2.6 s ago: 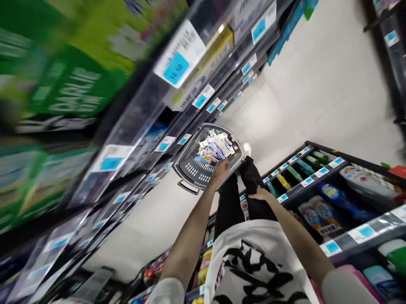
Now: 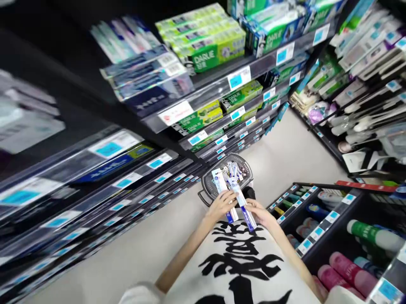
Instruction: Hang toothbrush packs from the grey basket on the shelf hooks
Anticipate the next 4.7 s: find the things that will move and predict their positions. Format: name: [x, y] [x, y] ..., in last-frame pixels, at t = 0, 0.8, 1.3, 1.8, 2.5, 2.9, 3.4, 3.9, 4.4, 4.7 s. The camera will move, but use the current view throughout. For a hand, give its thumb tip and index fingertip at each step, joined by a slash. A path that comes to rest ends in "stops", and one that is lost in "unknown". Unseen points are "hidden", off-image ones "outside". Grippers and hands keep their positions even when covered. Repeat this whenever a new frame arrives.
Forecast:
white and blue toothbrush pack with pink brush: [224, 195] [226, 226] [224, 222] [223, 220] [224, 222] [221, 221] [220, 218] [219, 217] [216, 217] [217, 213]
white and blue toothbrush pack: [244, 206] [241, 203] [241, 210] [235, 220] [236, 222] [234, 219] [234, 218] [232, 219] [231, 218] [230, 213]
left hand: [233, 205]/[237, 203] [218, 236]/[226, 232] [230, 223]/[227, 212] [227, 221]/[223, 210] [227, 224]/[225, 213] [225, 223]/[222, 214] [222, 221]/[222, 212] [217, 218]/[220, 210] [213, 217]/[218, 211] [213, 216]/[218, 208]
right hand: [244, 208]/[243, 206] [229, 213]/[234, 207] [236, 214]/[234, 212] [234, 221]/[232, 219] [234, 222]/[231, 219] [234, 219]/[229, 217] [237, 216]/[232, 219] [236, 217]/[230, 222] [235, 216]/[229, 217] [233, 212]/[229, 215]

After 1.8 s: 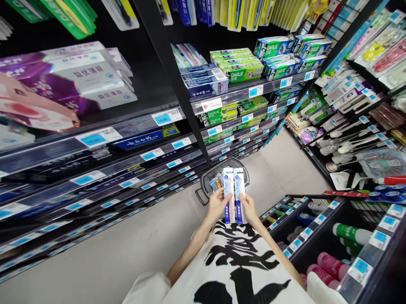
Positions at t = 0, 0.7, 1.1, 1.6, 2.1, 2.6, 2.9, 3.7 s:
white and blue toothbrush pack with pink brush: [229, 195] [230, 196] [227, 197] [227, 193] [226, 193] [224, 192] [225, 189] [240, 168]
white and blue toothbrush pack: [240, 195] [240, 197] [238, 196] [238, 195] [237, 195] [236, 194] [236, 189] [252, 165]
left hand: [233, 195]/[229, 188] [233, 197]/[231, 191] [231, 197]/[228, 192] [229, 194]/[228, 190] [225, 192]/[227, 189] [222, 190]/[225, 189] [223, 189]/[225, 187] [239, 166]/[238, 165]
right hand: [240, 194]/[236, 196] [240, 194]/[236, 196] [239, 194]/[233, 196] [242, 192]/[235, 198] [241, 192]/[235, 199] [241, 190]/[234, 195] [239, 187]/[234, 193] [255, 162]/[250, 168]

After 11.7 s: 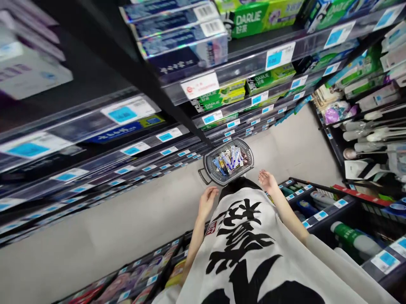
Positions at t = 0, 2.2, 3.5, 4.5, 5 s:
white and blue toothbrush pack: hidden [257, 164] [261, 183] [258, 181] [281, 175]
white and blue toothbrush pack: hidden hidden [236, 155] [240, 165] [267, 170]
left hand: [215, 189]/[217, 188] [256, 163]/[256, 164] [238, 162]/[238, 160] [240, 173]/[238, 169] [265, 182]/[262, 173]

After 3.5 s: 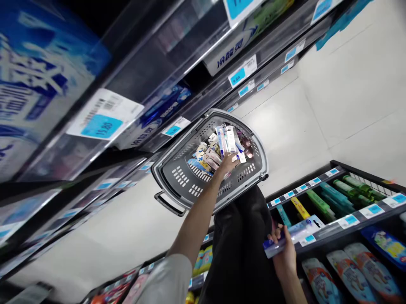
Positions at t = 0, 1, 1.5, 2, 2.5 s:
white and blue toothbrush pack: [294, 236] outside hidden hidden hidden
white and blue toothbrush pack: [230, 145] [228, 215] hidden hidden hidden
left hand: [237, 160]/[237, 154] [228, 242]/[224, 225] unknown
right hand: [285, 225]/[281, 227] outside/[271, 280] unknown

